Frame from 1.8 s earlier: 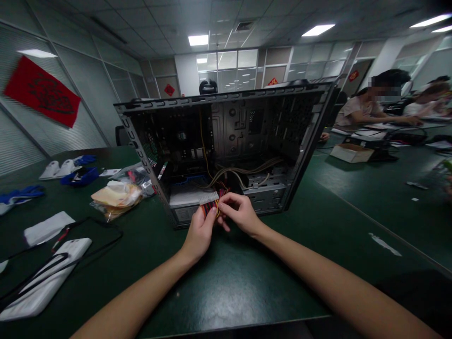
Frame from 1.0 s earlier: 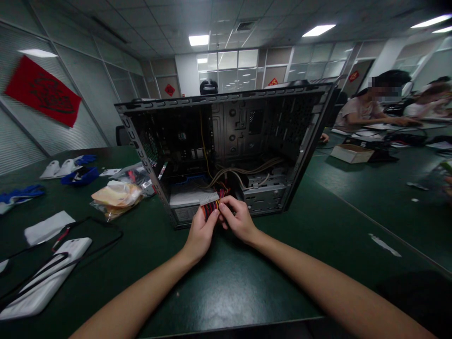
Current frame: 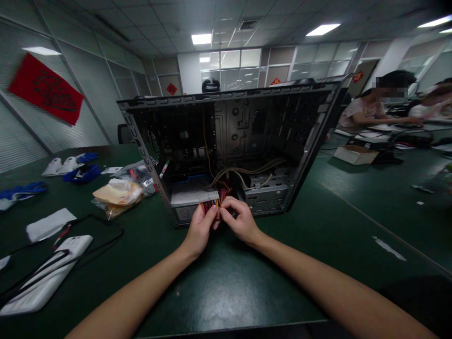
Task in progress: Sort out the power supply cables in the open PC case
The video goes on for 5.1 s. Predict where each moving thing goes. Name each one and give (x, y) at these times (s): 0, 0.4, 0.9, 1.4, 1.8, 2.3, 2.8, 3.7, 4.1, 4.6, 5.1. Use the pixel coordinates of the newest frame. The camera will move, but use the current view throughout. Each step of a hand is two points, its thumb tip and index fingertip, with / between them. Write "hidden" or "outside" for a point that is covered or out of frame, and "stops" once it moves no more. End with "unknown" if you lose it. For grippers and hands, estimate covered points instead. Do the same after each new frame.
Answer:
multicolored power cable bundle with white 24-pin connector: (211, 204) (211, 204) (212, 205) (212, 205) (214, 206) (209, 206) (214, 214) (177, 168) (179, 157) (186, 154) (186, 156)
left hand: (216, 206)/(218, 210) (217, 206)/(220, 209) (217, 207)/(221, 205) (217, 207)/(221, 207) (218, 209)/(223, 206) (216, 208)/(219, 201) (210, 208)/(217, 202) (230, 224)/(238, 246) (234, 228)/(238, 256) (240, 234)/(240, 260) (242, 236)/(240, 262)
right hand: (220, 209)/(222, 217) (219, 211)/(219, 214) (221, 212)/(222, 215) (220, 209)/(222, 217) (221, 210)/(224, 216) (219, 212)/(219, 217) (214, 221)/(215, 219) (178, 178)/(184, 176) (183, 161)/(187, 164) (189, 158)/(193, 161) (190, 160)/(195, 162)

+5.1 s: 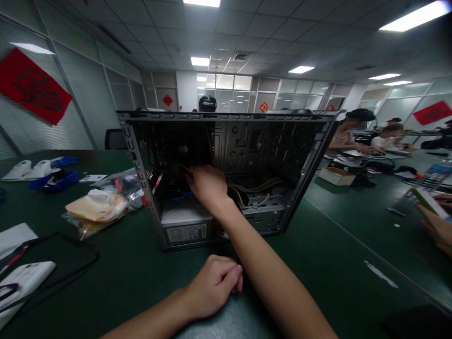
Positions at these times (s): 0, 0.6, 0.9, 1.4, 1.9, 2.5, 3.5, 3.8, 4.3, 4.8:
multicolored power cable bundle with white 24-pin connector: (184, 170) (182, 171) (182, 171) (178, 172) (179, 171) (184, 174) (185, 185) (180, 199) (208, 266) (225, 282)
left hand: (243, 265)/(240, 297) (243, 268)/(239, 299) (244, 269)/(240, 300) (241, 267)/(241, 299) (238, 262)/(240, 296) (233, 260)/(232, 299) (190, 209)/(203, 204) (188, 205)/(208, 219) (217, 251)/(225, 245) (228, 271)/(228, 268)
right hand: (188, 175)/(192, 177) (185, 176)/(189, 177) (187, 176)/(190, 177) (182, 175)/(187, 179) (181, 174)/(187, 177) (197, 182)/(193, 181) (175, 302)/(185, 271) (203, 284)/(215, 274) (216, 282)/(227, 274) (217, 281)/(233, 278)

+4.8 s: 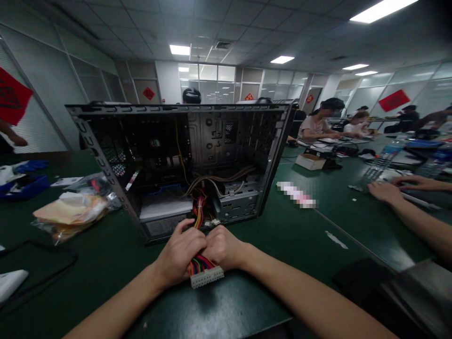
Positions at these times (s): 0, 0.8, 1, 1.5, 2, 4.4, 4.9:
multicolored power cable bundle with white 24-pin connector: (202, 266) (202, 261) (205, 246) (202, 252) (177, 252) (213, 218) (216, 210)
left hand: (205, 256)/(205, 254) (209, 265)/(212, 235) (199, 261)/(211, 231) (203, 259)/(214, 232) (189, 261)/(204, 233) (273, 308)/(263, 312) unknown
right hand: (197, 266)/(212, 262) (199, 254)/(209, 255) (197, 258)/(207, 247) (199, 255)/(202, 253) (192, 255)/(184, 254) (217, 228)/(216, 232) (219, 217)/(218, 220)

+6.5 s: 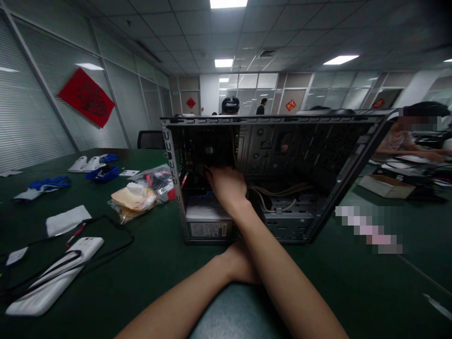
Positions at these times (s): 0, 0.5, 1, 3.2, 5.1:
multicolored power cable bundle with white 24-pin connector: (207, 170) (206, 170) (203, 172) (206, 185) (267, 286)
left hand: (274, 269)/(280, 257) (275, 270)/(278, 258) (270, 268)/(272, 261) (275, 271)/(263, 269) (265, 260)/(271, 254)

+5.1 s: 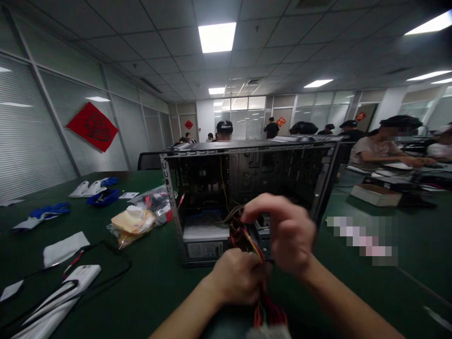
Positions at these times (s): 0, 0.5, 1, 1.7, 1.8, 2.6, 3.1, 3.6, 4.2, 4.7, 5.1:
multicolored power cable bundle with white 24-pin connector: (268, 311) (255, 313) (257, 248) (257, 247) (255, 254) (250, 250) (253, 262) (255, 279) (248, 258) (214, 205) (202, 190)
left hand: (262, 280)/(267, 273) (278, 317)/(267, 286) (264, 280)/(262, 275) (249, 255)/(249, 265) (256, 268)/(255, 274) (246, 259)/(251, 280) (251, 266)/(265, 269) (257, 284)/(273, 287) (249, 268)/(263, 277) (246, 254)/(254, 282) (257, 266)/(260, 289)
right hand: (264, 230)/(234, 220) (257, 288)/(234, 275) (254, 249)/(245, 263) (255, 248)/(258, 267) (254, 255)/(249, 267) (251, 258)/(245, 270) (255, 272)/(236, 263) (259, 283)/(236, 268) (250, 264)/(245, 270) (213, 216)/(215, 223) (203, 195)/(208, 197)

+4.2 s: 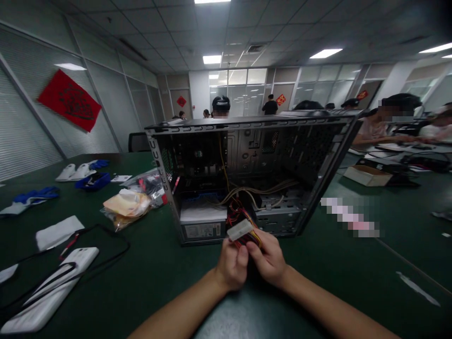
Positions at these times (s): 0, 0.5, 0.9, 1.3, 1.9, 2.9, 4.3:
multicolored power cable bundle with white 24-pin connector: (244, 238) (208, 189) (196, 173) (196, 174) (199, 175) (197, 174) (201, 187)
left hand: (246, 249)/(258, 254) (243, 234)/(249, 258) (253, 244)/(254, 263) (249, 241)/(251, 259) (250, 240)/(257, 252) (244, 237)/(250, 247) (213, 203)/(216, 199)
right hand: (248, 245)/(242, 249) (210, 199)/(212, 206) (198, 178)/(204, 180) (200, 176)/(206, 177) (201, 177)/(209, 180) (196, 176)/(206, 180) (208, 297)/(224, 289)

